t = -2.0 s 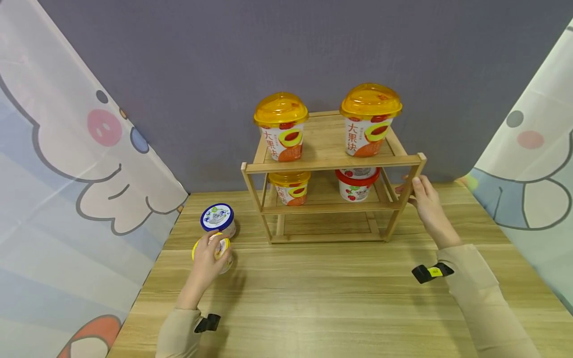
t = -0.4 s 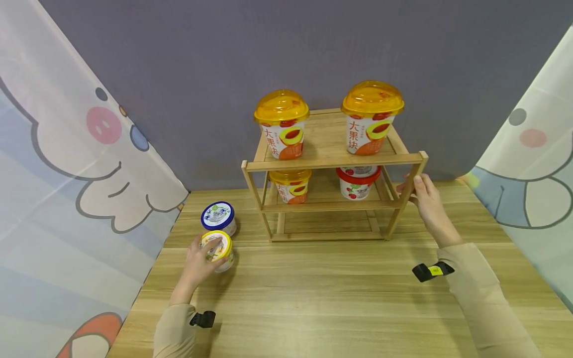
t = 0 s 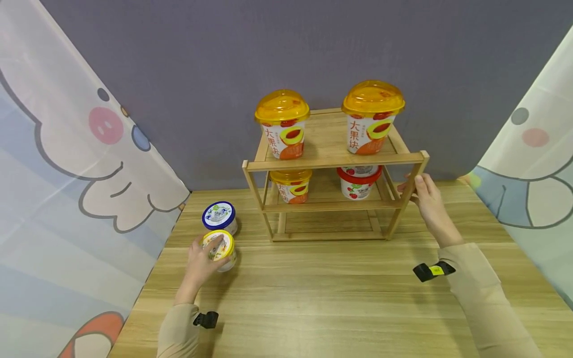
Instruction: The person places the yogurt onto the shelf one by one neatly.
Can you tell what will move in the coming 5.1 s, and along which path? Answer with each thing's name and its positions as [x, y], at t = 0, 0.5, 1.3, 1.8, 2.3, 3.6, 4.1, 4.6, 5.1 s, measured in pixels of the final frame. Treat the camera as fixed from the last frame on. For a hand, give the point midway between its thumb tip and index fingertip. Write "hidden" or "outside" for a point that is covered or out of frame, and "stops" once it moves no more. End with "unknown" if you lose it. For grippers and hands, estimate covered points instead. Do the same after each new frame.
left hand: [220, 252] [206, 253] [214, 247] [217, 248] [220, 249] [215, 249] [222, 250] stops

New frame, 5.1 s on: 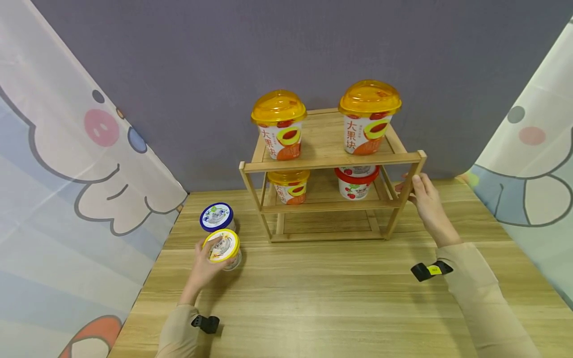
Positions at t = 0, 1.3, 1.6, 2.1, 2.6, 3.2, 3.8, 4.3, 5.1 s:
small white yogurt cup with yellow-rimmed lid: [224, 250] [222, 250] [224, 250] [238, 247] [258, 245] [293, 238] [318, 236] [335, 233] [350, 227]
left hand: [223, 254] [221, 257] [223, 257] [238, 256] [261, 253] [298, 247] [325, 245] [343, 241] [358, 232]

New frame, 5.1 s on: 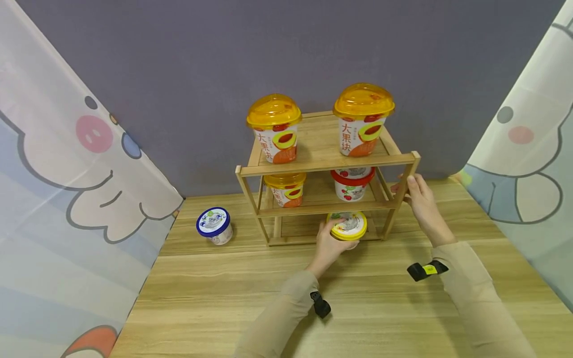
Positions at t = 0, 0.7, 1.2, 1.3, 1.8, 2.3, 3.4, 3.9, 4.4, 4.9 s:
small white yogurt cup with yellow-rimmed lid: [346, 229] [350, 223] stops
left hand: [355, 234] [357, 223] [357, 222] [357, 221] [359, 219] [358, 219] [349, 217] [338, 225] [330, 241] [310, 248]

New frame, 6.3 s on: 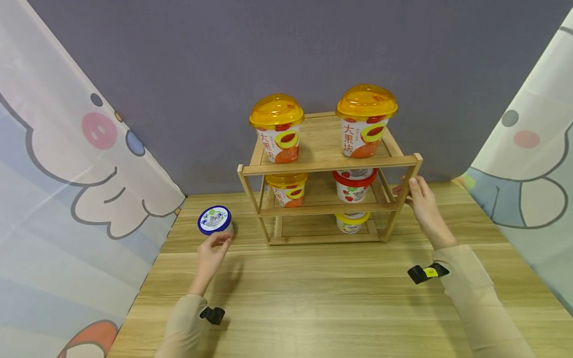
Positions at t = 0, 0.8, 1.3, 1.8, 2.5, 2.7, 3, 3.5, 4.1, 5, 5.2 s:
left hand: [226, 240] [210, 229] [212, 229] [217, 228] [222, 229] [223, 229] [220, 229] [219, 228] [220, 227] [216, 228] [216, 229]

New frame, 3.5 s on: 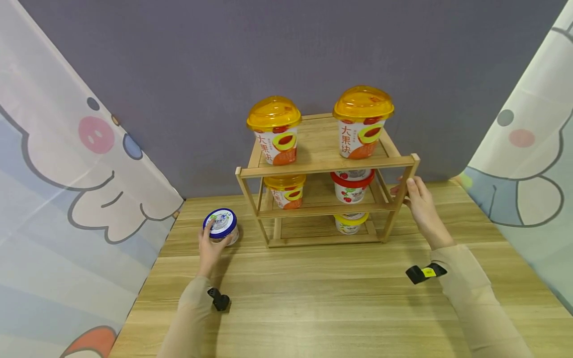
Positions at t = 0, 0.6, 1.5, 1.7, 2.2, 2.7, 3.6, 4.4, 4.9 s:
small white yogurt cup with blue-rimmed lid: [221, 227] [222, 227] [218, 227] [218, 227] [222, 231] [234, 238] [263, 245] [285, 240] [289, 233]
left hand: [218, 231] [219, 230] [215, 231] [215, 231] [218, 237] [232, 247] [263, 255] [286, 246] [292, 237]

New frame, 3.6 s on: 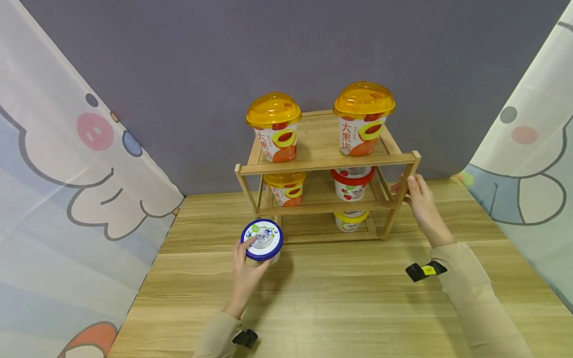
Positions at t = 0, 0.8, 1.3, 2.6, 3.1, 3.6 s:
small white yogurt cup with blue-rimmed lid: [262, 243] [285, 237] [289, 231] [294, 221] stops
left hand: [263, 253] [286, 244] [292, 234] [293, 217] stops

